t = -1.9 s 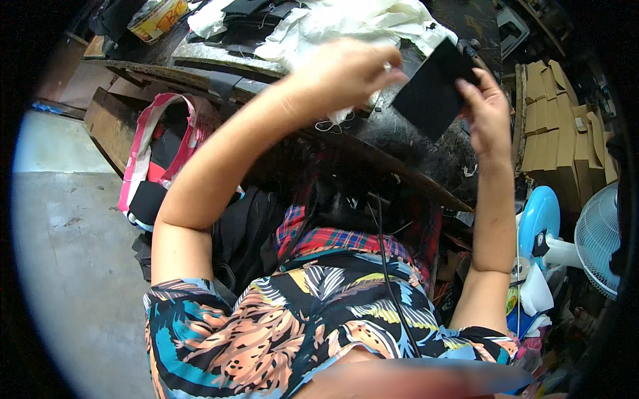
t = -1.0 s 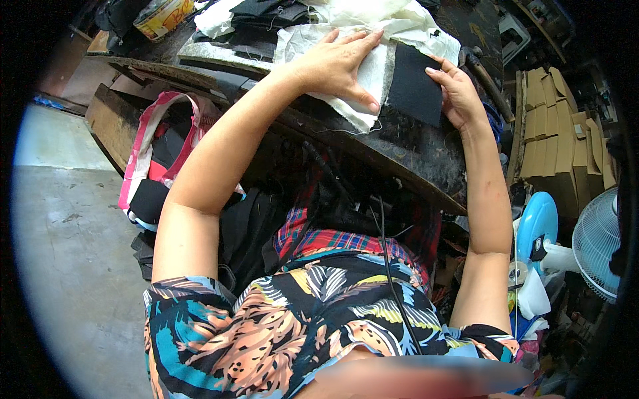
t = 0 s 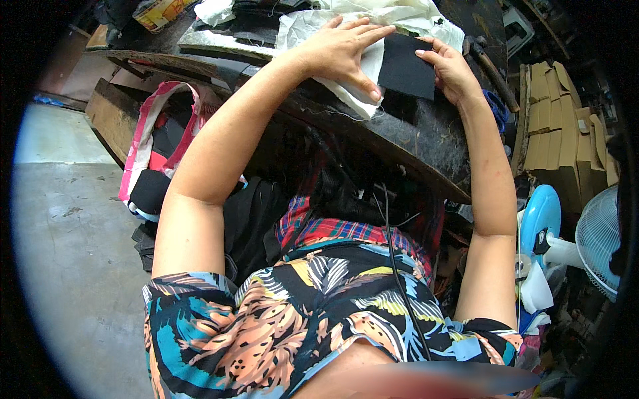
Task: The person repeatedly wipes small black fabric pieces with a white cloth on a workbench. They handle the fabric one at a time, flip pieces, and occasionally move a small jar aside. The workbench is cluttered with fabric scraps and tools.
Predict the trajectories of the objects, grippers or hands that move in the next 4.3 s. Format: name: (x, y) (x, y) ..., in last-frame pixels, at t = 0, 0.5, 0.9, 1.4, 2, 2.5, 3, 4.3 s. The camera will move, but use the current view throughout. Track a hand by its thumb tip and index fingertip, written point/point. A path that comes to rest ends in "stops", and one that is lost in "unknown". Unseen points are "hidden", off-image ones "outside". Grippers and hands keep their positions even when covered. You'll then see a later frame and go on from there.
black fabric square: (406, 66) (407, 66) (407, 68) (401, 70) (399, 77) (405, 83) (400, 74) (405, 67)
white cloth piece: (341, 63) (341, 63) (339, 62) (338, 63) (326, 56) (351, 75) (339, 71) (338, 66)
left hand: (372, 95)/(388, 26) (381, 85)/(386, 24) (377, 89)/(389, 38) (365, 96)/(381, 31) (373, 122)/(385, 71) (364, 39)/(381, 26) (368, 50)/(379, 28) (370, 46)/(376, 26)
right hand: (415, 49)/(412, 39) (414, 49)/(411, 40) (414, 50)/(418, 36) (397, 98)/(384, 69) (396, 50)/(390, 36) (419, 48)/(424, 47) (409, 58)/(408, 49) (411, 49)/(407, 45)

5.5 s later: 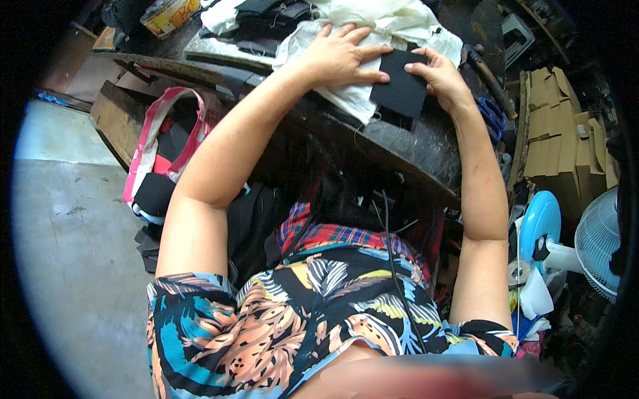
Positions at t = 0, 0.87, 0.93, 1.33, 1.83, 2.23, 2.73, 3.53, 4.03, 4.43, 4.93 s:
black fabric square: (400, 84) (402, 46) (404, 45) (353, 13) outside outside stops
white cloth piece: (337, 75) (320, 60) (316, 59) outside outside hidden hidden outside stops
crumpled white cloth: (389, 16) (389, 16) (389, 16) (389, 16) (389, 16) (389, 16) (381, 4) (403, 22) (388, 33) (379, 34) (370, 17)
left hand: (380, 82)/(389, 47) (411, 95)/(406, 49) (396, 80)/(407, 43) unknown
right hand: (405, 64)/(407, 55) (419, 50)/(409, 43) (427, 46)/(410, 42) (446, 41)/(428, 38) (483, 366)/(395, 366) (425, 43)/(419, 23) (395, 42)/(398, 29) (448, 51)/(435, 42) (433, 47)/(413, 30) (411, 42)/(403, 22) (412, 28)/(402, 22)

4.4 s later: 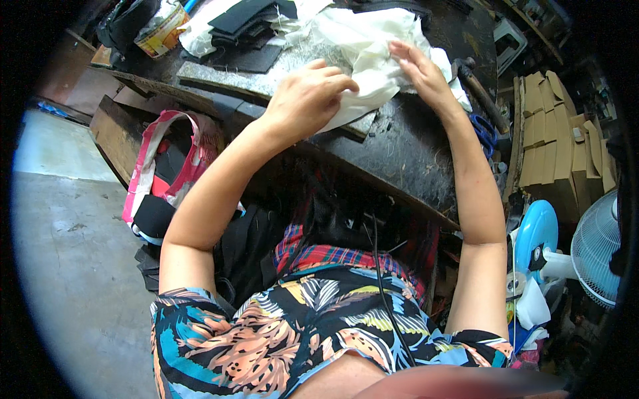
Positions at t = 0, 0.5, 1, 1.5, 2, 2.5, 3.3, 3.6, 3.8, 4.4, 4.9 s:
crumpled white cloth: (364, 58) (356, 45) (367, 48) (363, 47) (368, 50) (336, 30) (329, 28) (329, 29) (332, 30) (337, 38) (332, 32)
bundle of black fabric strips: (394, 6) (394, 6) (394, 6) outside (447, 20) (393, 46) (406, 69) stops
small jar of yellow glue: outside outside outside outside outside outside outside outside (418, 2) (507, 112) (466, 54)
blue jar lid: outside outside outside outside hidden hidden outside outside outside (517, 99) (474, 44)
left hand: (337, 92)/(352, 85) (299, 44)/(310, 30) (327, 61)/(328, 42) (330, 63)/(330, 45) (329, 59)/(328, 41) (362, 74)/(351, 26) (365, 81)/(349, 36) (365, 80)/(348, 37) (362, 79)/(347, 37) (359, 76)/(345, 34) (355, 75)/(340, 33)
right hand: (400, 60)/(392, 39) (401, 46)/(391, 40) (402, 24)/outside (405, 16)/outside (473, 53)/(476, 24) (396, 98)/(404, 44) outside outside outside (506, 100)/(518, 85) (463, 49)/(480, 30)

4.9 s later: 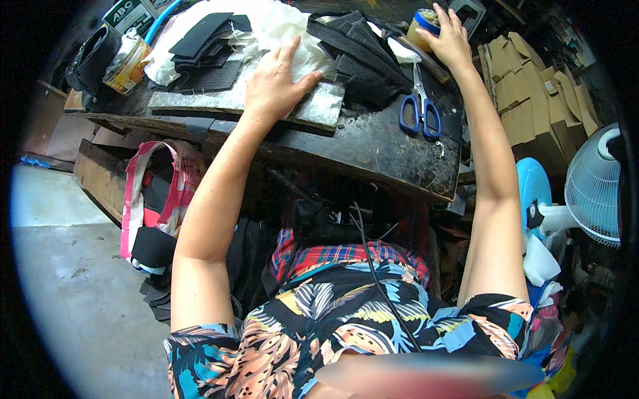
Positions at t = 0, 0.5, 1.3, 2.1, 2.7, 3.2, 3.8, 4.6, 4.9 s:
crumpled white cloth: (286, 38) (306, 36) (277, 24) (287, 26) stops
thin frayed white cloth: hidden hidden (399, 38) (339, 84) (332, 117) (319, 106) (329, 117) (307, 118) (309, 69)
bundle of black fabric strips: (364, 60) (381, 65) (352, 25) (348, 35) stops
blue-handled scissors: (419, 100) (421, 92) (413, 80) stops
left hand: (317, 75)/(295, 37) (373, 81)/(361, 30) (341, 46)/(319, 12) (322, 61)/(323, 56) (325, 94)/(328, 88) (296, 87)/(294, 84) (309, 98)/(314, 88) (265, 84)/(260, 82) (273, 111)/(273, 101)
right hand: (420, 28)/(434, 6) (427, 110)/(426, 83) (438, 22)/(428, 15) (360, 69)/(352, 49) (375, 62)/(346, 30) (373, 59)/(371, 56) (361, 78)/(358, 82) (347, 83)/(340, 69) (363, 52)/(366, 49)

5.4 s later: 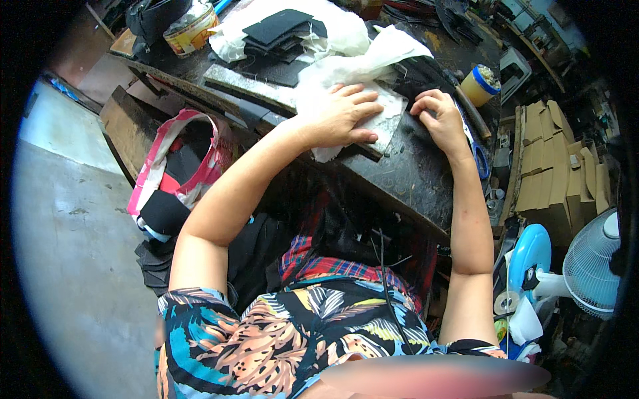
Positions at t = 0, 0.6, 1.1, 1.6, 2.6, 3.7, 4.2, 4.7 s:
thin frayed white cloth: (339, 98) (324, 86) (321, 90) (316, 85) (316, 85) (316, 85) (316, 85) (306, 78)
bundle of black fabric strips: (419, 76) (419, 76) (415, 60) (419, 61) (417, 67) (444, 127) stops
small jar of yellow glue: (479, 87) (479, 87) (479, 87) (479, 87) (479, 87) (479, 87) (491, 87) (491, 173)
blue jar lid: (486, 79) (486, 79) (486, 79) (486, 79) (486, 79) (486, 79) (501, 76) (499, 160)
left hand: (378, 140)/(383, 108) (370, 95)/(371, 54) (369, 90)/(351, 50) (405, 105)/(410, 78) (392, 89)/(389, 62) (408, 96)/(406, 68) (397, 86)/(386, 72) (385, 63)/(387, 61)
right hand: (421, 111)/(415, 108) (366, 43)/(366, 34) (431, 53)/(427, 45) (437, 57)/(437, 51) (411, 74)/(419, 40) (474, 106)/(503, 90) (485, 84)/(493, 77) (477, 180)/(495, 155)

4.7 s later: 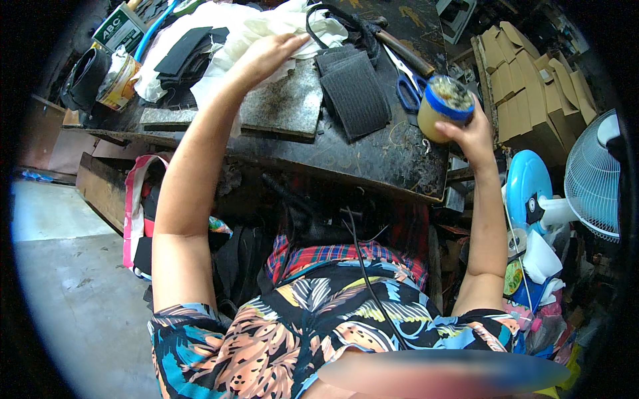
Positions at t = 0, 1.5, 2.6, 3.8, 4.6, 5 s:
small jar of yellow glue: (443, 112) (419, 103) (418, 107) (433, 107) (441, 87) (417, 74)
blue jar lid: (450, 96) hidden (423, 82) (433, 91) (428, 47) (399, 36)
left hand: (299, 41)/(303, 37) (453, 77)/(435, 60) (431, 104)/(438, 70) (425, 112)/(443, 75) (420, 21)/(419, 21) (397, 4)/(401, 21)
right hand: (436, 124)/(450, 92) (404, 91)/(415, 77) (396, 104)/(410, 64) (405, 120)/(416, 74) (392, 85)/(428, 67) (399, 83)/(420, 45)

